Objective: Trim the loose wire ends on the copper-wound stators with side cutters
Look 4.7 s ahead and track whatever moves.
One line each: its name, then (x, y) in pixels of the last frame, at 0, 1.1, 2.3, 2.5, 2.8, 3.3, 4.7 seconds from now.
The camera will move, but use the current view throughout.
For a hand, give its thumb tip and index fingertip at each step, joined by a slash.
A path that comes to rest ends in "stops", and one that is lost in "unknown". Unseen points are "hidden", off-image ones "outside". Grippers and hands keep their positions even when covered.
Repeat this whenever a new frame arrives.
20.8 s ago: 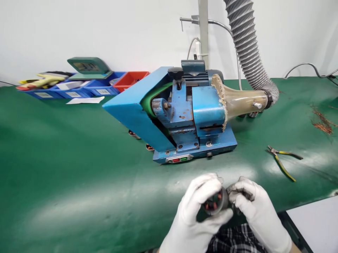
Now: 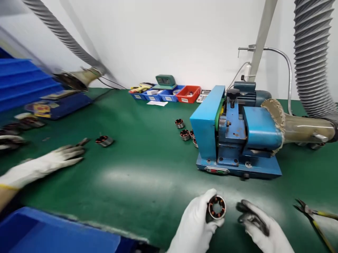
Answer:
copper-wound stator: (216, 208) (241, 219) (238, 222) (238, 221) (245, 224) hidden (246, 242)
left hand: (213, 218)/(214, 193) (247, 229)/(237, 192) (244, 233)/(241, 202) (247, 246)/(242, 199) outside/(252, 198) (247, 228)/(254, 233) (254, 246)/(263, 241)

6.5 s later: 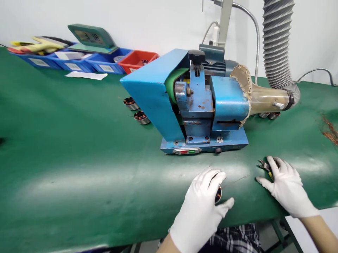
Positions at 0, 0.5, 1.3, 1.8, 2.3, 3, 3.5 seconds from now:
copper-wound stator: (217, 194) hidden hidden (211, 192) (206, 190) (218, 198) (226, 204)
yellow-handled side cutters: (269, 171) (263, 215) (247, 212) (263, 178) (335, 130) (274, 173) (280, 179)
left hand: (226, 199)/(225, 180) (226, 201)/(234, 205) (227, 202)/(233, 206) (218, 188)/(216, 176) (206, 195)/(206, 172) (232, 220)/(224, 184) (238, 188)/(239, 188)
right hand: (260, 174)/(270, 158) (252, 215)/(246, 208) (235, 216)/(235, 222) (263, 165)/(256, 171) (317, 128)/(312, 129) (267, 174)/(267, 162) (229, 213)/(228, 218)

